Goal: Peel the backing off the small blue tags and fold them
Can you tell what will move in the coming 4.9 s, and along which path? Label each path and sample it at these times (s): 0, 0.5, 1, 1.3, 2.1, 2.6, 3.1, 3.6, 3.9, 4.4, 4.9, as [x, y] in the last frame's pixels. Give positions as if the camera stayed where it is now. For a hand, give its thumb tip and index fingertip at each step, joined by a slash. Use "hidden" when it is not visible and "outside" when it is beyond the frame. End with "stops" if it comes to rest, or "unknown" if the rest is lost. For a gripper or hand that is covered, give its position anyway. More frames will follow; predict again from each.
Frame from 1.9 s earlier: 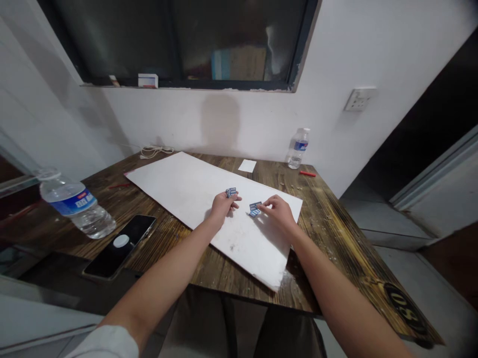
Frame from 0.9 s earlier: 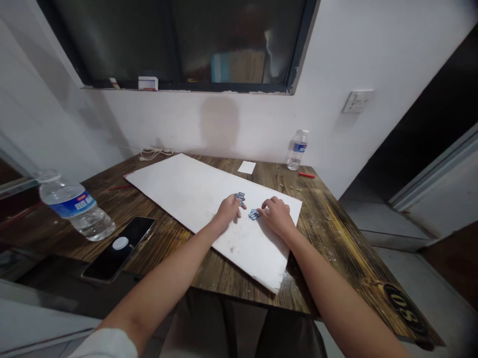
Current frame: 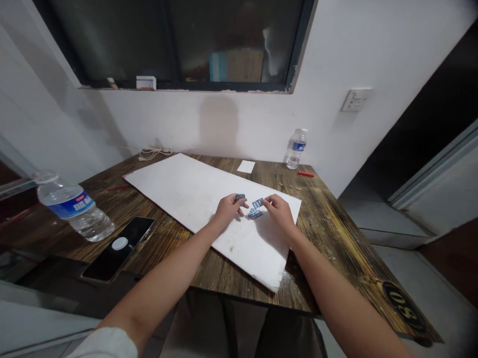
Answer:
bunch of small blue tags: [240, 198] [236, 197] [241, 202] [246, 208] [245, 202] [240, 200] [244, 201] [240, 198] [240, 199] [246, 203] [250, 206]
small pile of blue tags: [254, 215] [254, 215] [254, 215] [254, 215] [254, 215] [254, 215] [257, 215] [271, 210] [270, 209] hidden hidden
left hand: [247, 199]/[245, 201] [244, 198]/[241, 199] [250, 204]/[245, 206] [253, 213]/[249, 215] [252, 205]/[250, 206] [246, 203]/[245, 205] [249, 205]/[249, 206] [245, 200]/[245, 202] [246, 200]/[244, 201] [252, 207]/[250, 208] [255, 211]/[257, 212]
right hand: [263, 200]/[263, 206] [262, 211]/[263, 216] [257, 205]/[261, 209] [252, 209]/[255, 210] [259, 200]/[261, 206] [264, 210]/[265, 215] [256, 219]/[253, 211] [273, 209]/[268, 209] [267, 211]/[268, 209] [263, 202]/[263, 201] [257, 205]/[259, 208]

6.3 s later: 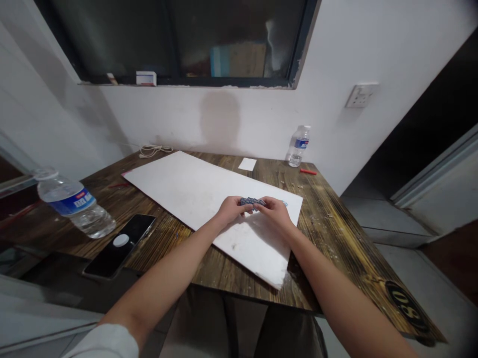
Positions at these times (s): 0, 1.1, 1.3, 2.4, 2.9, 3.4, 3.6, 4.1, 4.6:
left hand: [254, 206]/[250, 209] [255, 204]/[254, 207] [254, 204]/[253, 207] [255, 205]/[253, 208] [255, 204]/[253, 208] [242, 195]/[245, 197] [250, 199]/[250, 204] [254, 202]/[252, 204] [247, 195]/[245, 198]

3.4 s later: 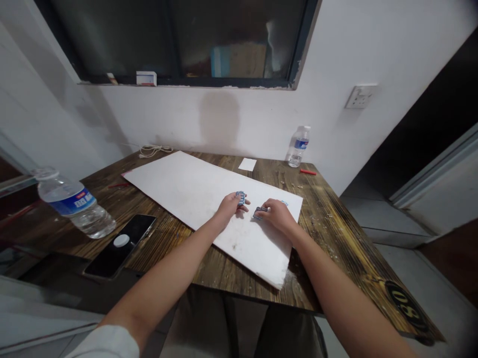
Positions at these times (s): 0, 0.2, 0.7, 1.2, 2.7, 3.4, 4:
bunch of small blue tags: [240, 198] [246, 200] [248, 201] [240, 196] [254, 202] [251, 202] [248, 200]
left hand: [242, 195]/[246, 198] [251, 199]/[251, 204] [254, 202]/[252, 205] [247, 195]/[246, 198] [258, 206]/[261, 207] [256, 206]/[254, 208] [255, 202]/[253, 204]
right hand: [254, 211]/[261, 213] [255, 209]/[257, 202] [259, 202]/[260, 206] [257, 214]/[257, 206] [258, 203]/[261, 204] [255, 204]/[257, 204] [258, 202]/[261, 202]

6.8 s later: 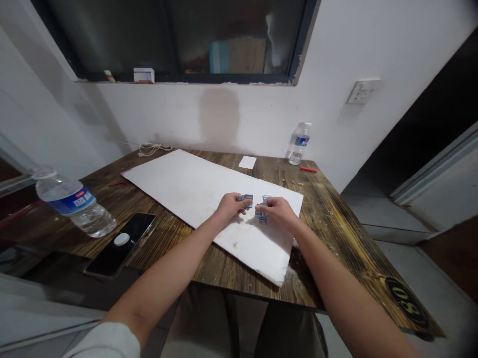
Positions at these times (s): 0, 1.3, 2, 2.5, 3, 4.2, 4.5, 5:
left hand: [255, 201]/[247, 204] [253, 203]/[249, 207] [251, 200]/[242, 205] [258, 204]/[257, 208] [257, 203]/[255, 205] [255, 202]/[252, 204] [255, 201]/[255, 201] [256, 203]/[250, 205]
right hand: [254, 207]/[261, 212] [267, 224]/[265, 210] [260, 209]/[256, 201] [254, 206]/[256, 203] [258, 201]/[260, 203] [260, 199]/[265, 205] [260, 199]/[264, 202] [257, 202]/[259, 206]

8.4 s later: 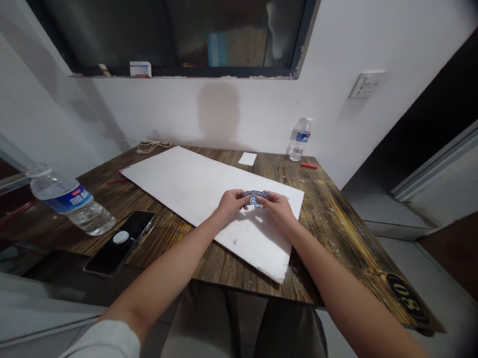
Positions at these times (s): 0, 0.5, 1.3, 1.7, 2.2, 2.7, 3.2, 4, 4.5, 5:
bunch of small blue tags: [249, 194] [248, 193] [241, 188] [245, 203] [248, 204] [248, 204] [248, 211] [244, 195] [253, 201] [261, 194]
small blue tag: [262, 194] [263, 192] [263, 193] [261, 196] [262, 200] [260, 213] [256, 219] stops
left hand: [254, 196]/[250, 200] [253, 194]/[252, 197] [247, 188]/[243, 189] [254, 193]/[252, 197] [259, 200]/[254, 207] [261, 208]/[258, 211] [257, 219]/[254, 220] [239, 183]/[244, 186] [239, 182]/[255, 187] [227, 173]/[252, 176]
right hand: [256, 197]/[257, 200] [259, 194]/[262, 199] [259, 194]/[263, 200] [256, 197]/[259, 199] [253, 205]/[260, 200] [257, 200]/[263, 203] [291, 183]/[278, 196] [255, 198]/[259, 197] [254, 203]/[252, 201] [259, 195]/[261, 201]

